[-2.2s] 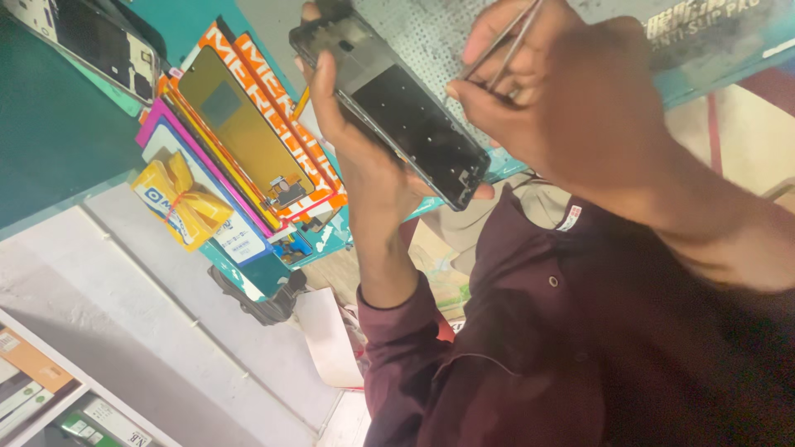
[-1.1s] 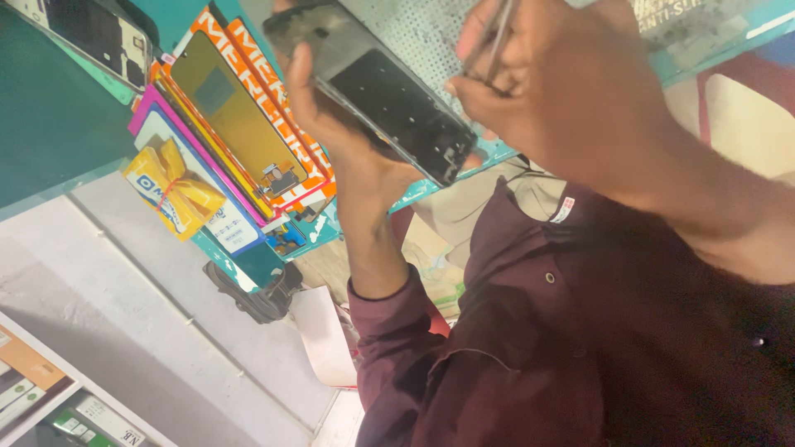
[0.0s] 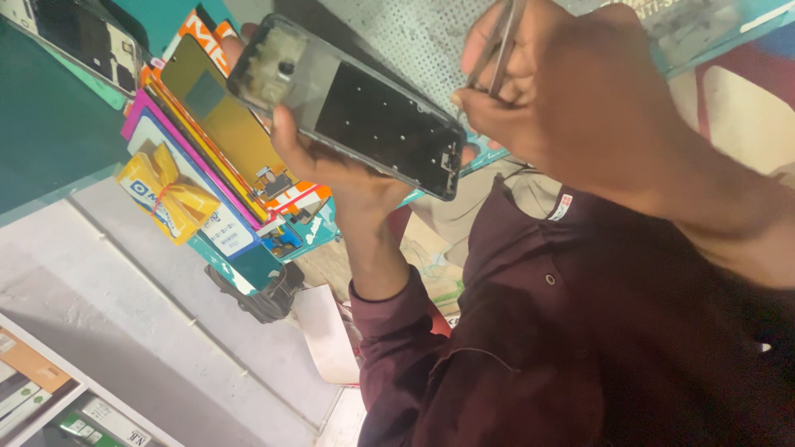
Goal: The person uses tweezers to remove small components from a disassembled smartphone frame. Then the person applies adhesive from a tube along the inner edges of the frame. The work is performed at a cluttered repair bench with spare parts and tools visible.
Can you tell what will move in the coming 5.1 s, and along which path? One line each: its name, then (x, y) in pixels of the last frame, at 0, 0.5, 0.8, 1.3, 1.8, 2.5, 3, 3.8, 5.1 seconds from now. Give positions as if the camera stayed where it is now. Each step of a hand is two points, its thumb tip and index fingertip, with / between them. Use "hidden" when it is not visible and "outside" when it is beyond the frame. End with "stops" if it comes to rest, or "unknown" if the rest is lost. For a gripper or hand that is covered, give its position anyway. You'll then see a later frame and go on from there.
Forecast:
black smartphone frame: (348, 108) (356, 124) (360, 125) (363, 132) (362, 137) (348, 106) (350, 112) (342, 194) (231, 244)
metal tweezers: (494, 52) (499, 57) (501, 56) (503, 61) (503, 64) (504, 56) (473, 35) (374, 44) (374, 44)
left hand: (473, 146)/(267, 107) (416, 137)/(319, 171) (304, 176)/(355, 112) (308, 177)/(247, 103) (309, 186)/(278, 105) (473, 145)/(300, 108) (464, 171)/(286, 102) (263, 188)/(248, 105) (298, 212)/(144, 272)
right hand: (459, 99)/(508, 59) (482, 112)/(491, 108) (474, 108)/(507, 78) (481, 109)/(515, 83) (482, 113)/(498, 88) (467, 103)/(488, 75) (449, 60)/(458, 49) outside (405, 250)/(369, 264)

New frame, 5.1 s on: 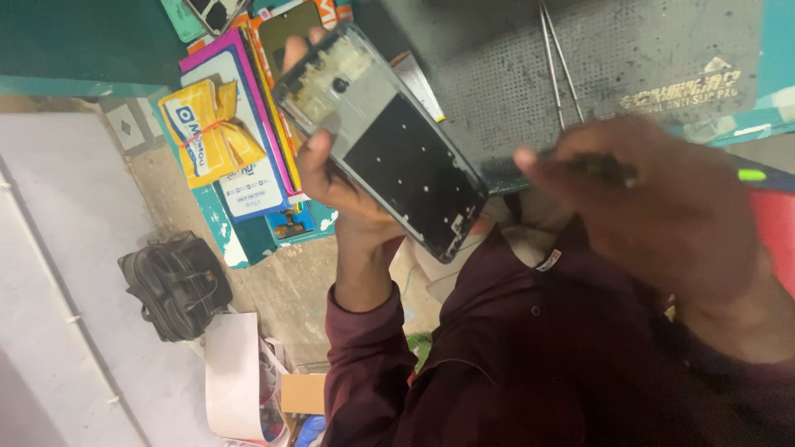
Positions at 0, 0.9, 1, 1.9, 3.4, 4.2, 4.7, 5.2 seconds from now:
black smartphone frame: (381, 140) (413, 135) (434, 126) (429, 174) (439, 146) (434, 148) (455, 139) (457, 136)
metal tweezers: (558, 62) (558, 62) (558, 62) (578, 51) (582, 33) (581, 36) (562, 29) (549, 23)
left hand: (428, 143)/(318, 125) (462, 198)/(359, 151) (463, 185)/(380, 132) (346, 170)/(402, 108) (353, 178)/(397, 92) (348, 178)/(386, 92) (473, 191)/(386, 148) (488, 184)/(406, 150)
right hand: (535, 177)/(523, 171) (557, 79)/(595, 38) (534, 92)/(575, 47) (528, 90)/(565, 52) (549, 64)/(579, 25) (540, 72)/(570, 38) (531, 68)/(563, 36) (521, 54)/(541, 19)

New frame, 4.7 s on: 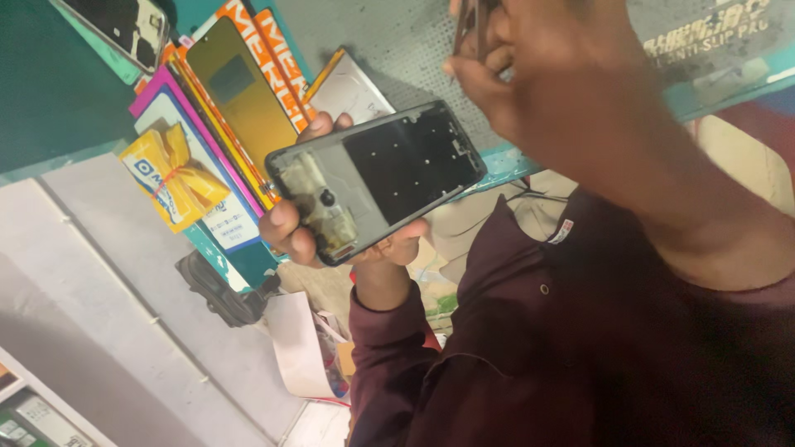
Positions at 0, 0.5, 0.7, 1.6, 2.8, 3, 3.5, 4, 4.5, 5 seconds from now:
black smartphone frame: (375, 181) (366, 189) (356, 194) (351, 196) (359, 162) (361, 163) (376, 179) (399, 202) (406, 191) (395, 189)
metal tweezers: (472, 27) (419, 56) (368, 87) (459, 57) (480, 42) (481, 40) (490, 28) (481, 43) (490, 40) (484, 36)
left hand: (405, 236)/(297, 211) (424, 223)/(298, 232) (421, 223)/(289, 230) (414, 222)/(280, 230) (383, 210)/(236, 165) (387, 218)/(242, 165) (313, 255)/(273, 162) (375, 288)/(329, 196) (392, 259)/(334, 188) (384, 239)/(339, 207)
right hand: (457, 71)/(480, 33) (424, 75)/(424, 41) (412, 113)/(397, 78) (451, 73)/(460, 23) (436, 95)/(474, 34) (438, 95)/(475, 33) (447, 84)/(476, 18) (442, 102)/(469, 37) (450, 95)/(474, 31) (446, 101)/(467, 30)

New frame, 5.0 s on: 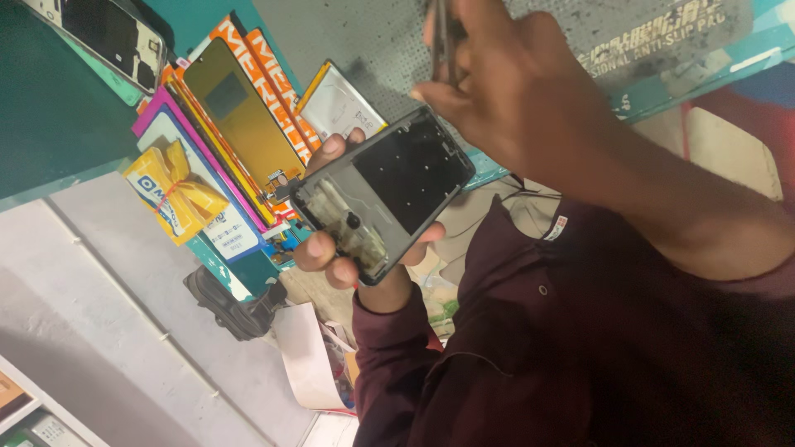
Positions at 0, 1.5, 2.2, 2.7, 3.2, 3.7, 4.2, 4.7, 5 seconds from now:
black smartphone frame: (383, 194) (286, 222) (292, 213) (303, 211) (308, 167) (305, 178) (298, 174) (277, 246) (405, 258)
metal tweezers: (442, 43) (363, 93) stops
green and black toothbrush: hidden (354, 237) (385, 306) (405, 237) (369, 306) (326, 303) (390, 269) outside outside
left hand: (376, 242)/(329, 213) (254, 228)/(261, 173) (243, 199)/(263, 151) (241, 197)/(277, 131) (257, 167)/(287, 99) (250, 167)/(271, 110) (239, 168)/(258, 102) (216, 237)/(275, 184) (370, 223)/(453, 186)
right hand: (422, 106)/(433, 38) (411, 187)/(371, 199) (419, 255)/(401, 266) (451, 176)/(410, 198) (409, 254)/(395, 270) (390, 259)/(343, 272) (430, 237)/(407, 230) outside (505, 272)/(402, 195)

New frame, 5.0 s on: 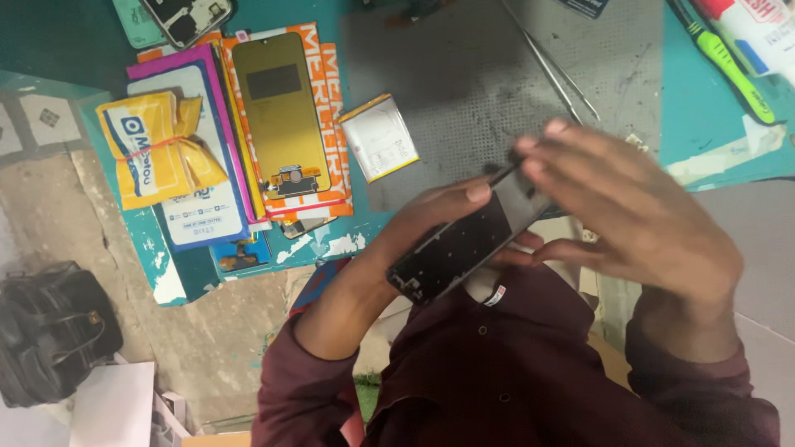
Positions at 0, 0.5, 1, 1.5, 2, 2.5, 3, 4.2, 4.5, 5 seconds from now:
black smartphone frame: (470, 233) (500, 197) (460, 167) (464, 148) (481, 164) (479, 174) (467, 159) (484, 141) (484, 122) (484, 122)
metal tweezers: (549, 62) (549, 62) (549, 62) (549, 62) outside outside outside stops
red and white glue tube: (755, 27) (755, 27) (755, 27) (755, 27) (755, 27) (755, 27) outside outside outside outside
small white tube cap: hidden outside outside outside outside outside hidden (669, 131) (630, 104) (598, 143)
left hand: (479, 184)/(525, 184) (491, 217)/(473, 137) (510, 256)/(441, 144) (510, 241)/(407, 70) (514, 259)/(434, 83) (508, 264)/(435, 91) (505, 249)/(429, 83) (476, 243)/(452, 73) (505, 204)/(523, 63) (578, 157)/(590, 116)
right hand: (540, 261)/(527, 163) (531, 256)/(549, 157) (483, 271)/(492, 183) (537, 115)/(582, 64) outside outside (760, 8)/outside outside/(767, 42) (793, 75)/(778, 31) (708, 146)/(736, 91)

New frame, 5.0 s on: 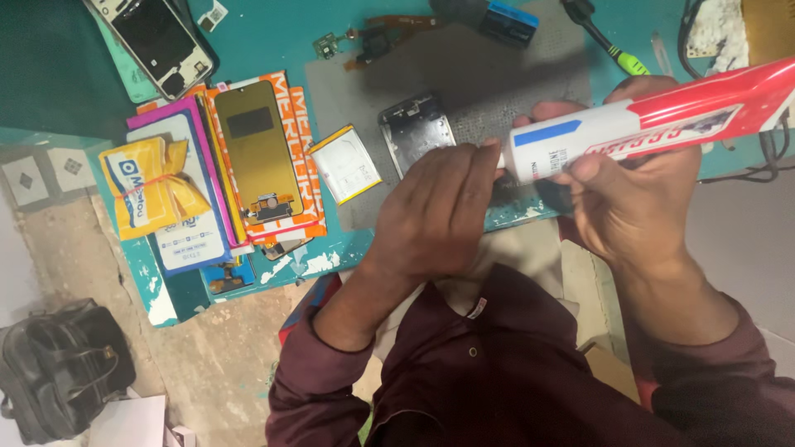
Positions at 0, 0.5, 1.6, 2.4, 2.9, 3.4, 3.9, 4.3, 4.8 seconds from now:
black smartphone frame: (425, 147) (425, 147) (425, 147) (425, 147) (425, 147) (400, 134) (446, 113) (424, 127) (392, 165)
red and white glue tube: (646, 124) (649, 122) (645, 85) outside (531, 114) (528, 109) (557, 101) (552, 105) (546, 111)
small white tube cap: (502, 160) (505, 161) (508, 187) hidden hidden hidden hidden hidden hidden
left hand: (489, 174)/(487, 138) (494, 193)/(494, 153) (504, 202)/(511, 165) unknown
right hand: (586, 155)/(610, 104) (609, 166)/(644, 99) (706, 86)/(633, 88) outside (539, 116)/(513, 117) (551, 120)/(518, 107) (585, 112)/(554, 98) (582, 117)/(551, 103) (581, 122)/(552, 106)

